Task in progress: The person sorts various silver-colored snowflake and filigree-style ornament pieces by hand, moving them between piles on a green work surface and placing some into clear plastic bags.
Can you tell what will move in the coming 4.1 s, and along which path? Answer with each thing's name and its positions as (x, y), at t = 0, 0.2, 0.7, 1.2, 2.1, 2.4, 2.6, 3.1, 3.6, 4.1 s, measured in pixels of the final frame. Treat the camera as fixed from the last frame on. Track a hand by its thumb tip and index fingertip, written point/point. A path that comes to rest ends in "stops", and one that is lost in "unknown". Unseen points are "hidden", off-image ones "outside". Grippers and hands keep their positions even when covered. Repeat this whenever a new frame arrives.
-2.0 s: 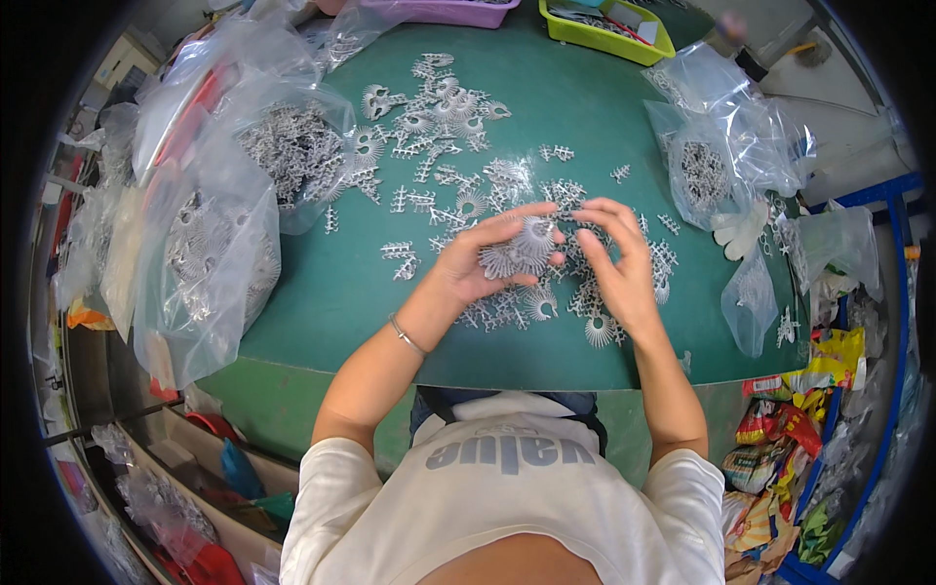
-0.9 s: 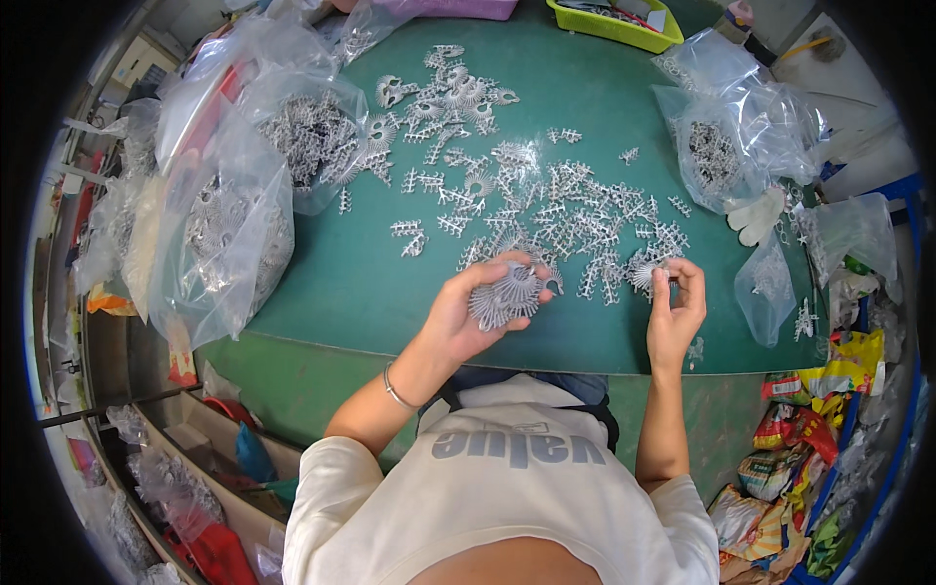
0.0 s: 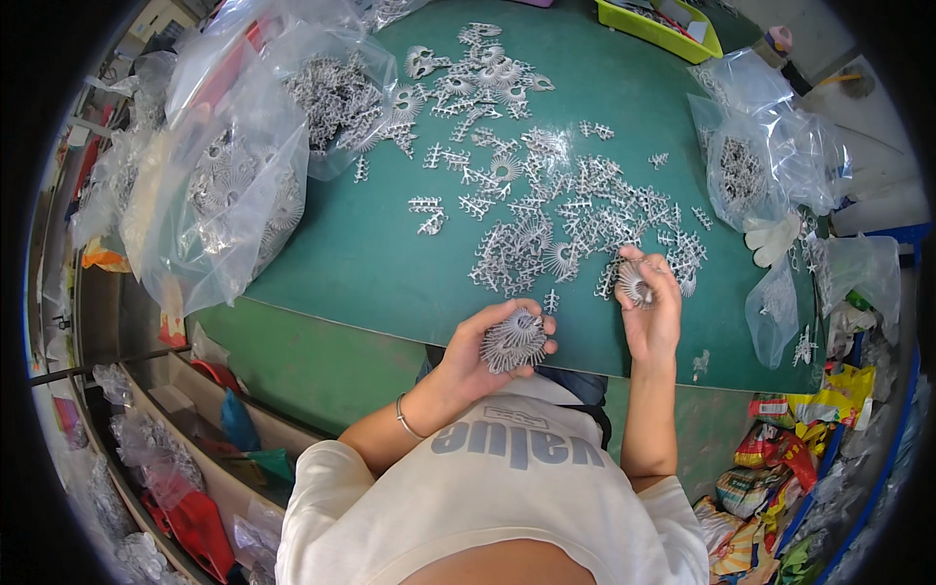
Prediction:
silver fan ornament: (633, 282) (640, 271) (654, 273) (667, 275) (730, 297) (668, 283) (592, 251) (555, 245) hidden hidden
silver fan ornament: (563, 260) (563, 260) (579, 267) (628, 260) (724, 290) (669, 280) (588, 250) (548, 245) hidden hidden
right hand: (639, 264)/(648, 271) (616, 257)/(618, 235) (591, 275)/(601, 249) (644, 254)/(640, 253) (724, 280)/(730, 283) (703, 265)/(672, 240) (570, 256)/(569, 231) (574, 246)/(557, 229) (553, 262)/(544, 227) (573, 248)/(551, 222)

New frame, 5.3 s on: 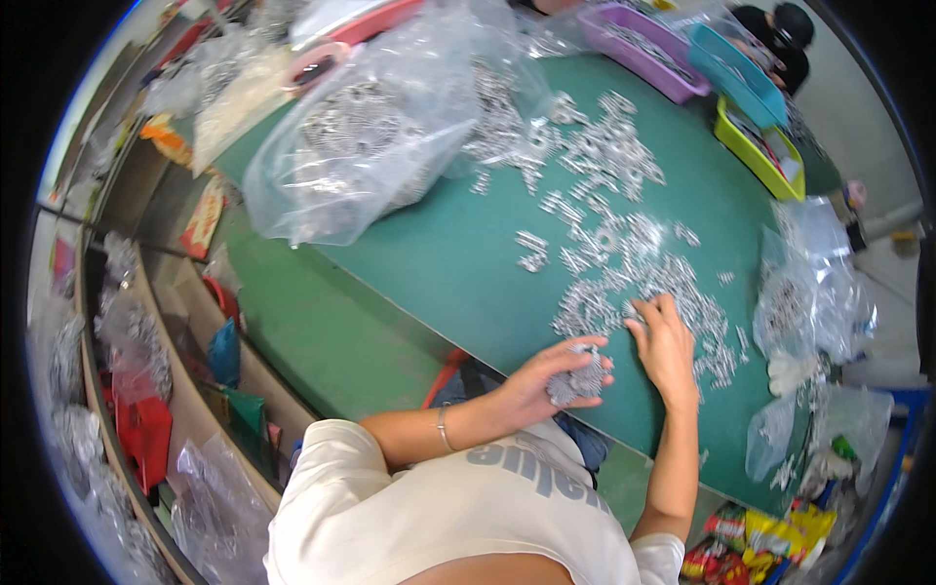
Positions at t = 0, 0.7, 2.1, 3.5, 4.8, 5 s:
stack of silver fan ornaments: (576, 376) (573, 330) (376, 112) hidden hidden hidden
pile of silver filigree pieces: (605, 151) (605, 151) (605, 151) (604, 244) (592, 257) (590, 258)
silver fan ornament: hidden hidden hidden (545, 129) (553, 161) hidden
left hand: (584, 354)/(601, 343) (578, 285)/(598, 294) (319, 96)/(299, 66) (566, 168)/(577, 149) (511, 177)/(524, 144) (509, 191)/(522, 157)
right hand: (632, 325)/(639, 309) (547, 346)/(574, 305) (624, 348)/(624, 332) (642, 240)/(639, 214) (557, 172)/(559, 147) (549, 214)/(544, 195)

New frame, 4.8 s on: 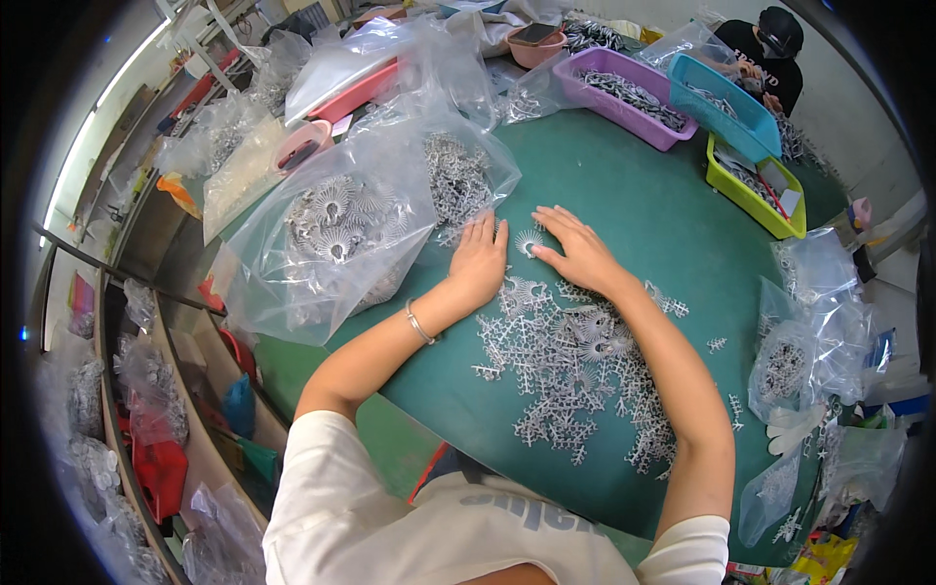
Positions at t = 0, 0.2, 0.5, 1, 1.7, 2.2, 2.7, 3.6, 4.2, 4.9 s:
pile of silver filigree pieces: (573, 336) (567, 342) (559, 346) (593, 356) stops
silver fan ornament: (602, 281) (602, 281) (602, 281) (602, 281) (602, 281) (602, 281) (612, 283) (677, 344) (669, 355) (687, 353)
silver fan ornament: hidden hidden hidden (461, 239) (487, 284) (503, 297) (501, 294) (535, 289) hidden hidden
silver fan ornament: (529, 241) hidden hidden hidden hidden (531, 308) (531, 308) (571, 304) (567, 312) (568, 300)
left hand: (494, 256)/(505, 222) (492, 270)/(503, 235) (482, 309)/(503, 276) (450, 283)/(453, 241) (442, 276)/(457, 246) (500, 341)/(513, 308) (501, 295)/(508, 278) (560, 289)/(557, 300) (582, 283)/(593, 286) (588, 326)/(592, 295)
right hand: (534, 252)/(538, 224) (526, 298)/(525, 274) (539, 283)/(538, 253) (475, 270)/(473, 238) (486, 297)/(485, 263) (565, 347)/(555, 332) (626, 274)/(626, 265) (690, 333)/(686, 332) (650, 351)/(647, 337) (711, 331)/(700, 329)

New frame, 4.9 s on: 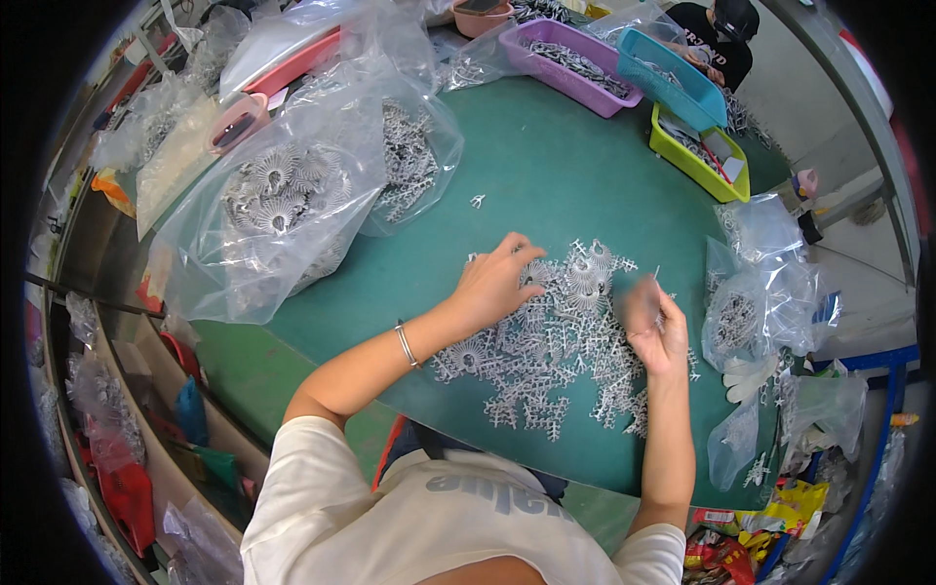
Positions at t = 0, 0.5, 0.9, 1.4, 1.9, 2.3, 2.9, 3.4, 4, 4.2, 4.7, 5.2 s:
silver fan ornament: (641, 306) (631, 294) (633, 300) (529, 325) (490, 267) (463, 250) hidden hidden hidden hidden (467, 242) (470, 244)
silver fan ornament: hidden hidden hidden (530, 326) (489, 267) (462, 250) hidden hidden hidden hidden (466, 242) (469, 244)
silver fan ornament: (516, 260) (516, 251) (501, 258) (530, 325) (487, 266) (460, 250) hidden hidden hidden hidden (463, 242) (466, 244)
silver fan ornament: hidden hidden hidden (473, 268) (476, 269) (479, 269) (482, 269) (480, 267) (483, 269) (484, 265) (481, 237) (477, 244)
silver fan ornament: (581, 300) (581, 300) (581, 300) (581, 300) (581, 300) (574, 297) (578, 294) (589, 285) (613, 283) (627, 295) (620, 291) (601, 261)
left hand: (536, 286)/(538, 255) (519, 246)/(529, 240) (522, 261)/(528, 258) (537, 269)/(562, 297) (489, 226)/(517, 227) (471, 212)/(487, 199) (475, 262)/(463, 247) (477, 276)/(479, 251) (477, 277)/(484, 257) (480, 272)/(485, 254) (473, 212)/(488, 215) (480, 220)/(497, 212)
right hand: (661, 285)/(650, 283) (663, 272)/(640, 268) (654, 267)/(637, 253) (519, 342)/(533, 279) (617, 279)/(626, 274) (592, 319)/(594, 290) (592, 310)/(596, 301) (605, 282)/(609, 279) (632, 277)/(639, 262) (624, 287)/(624, 283) (639, 273)/(629, 268) (591, 260)/(608, 249)

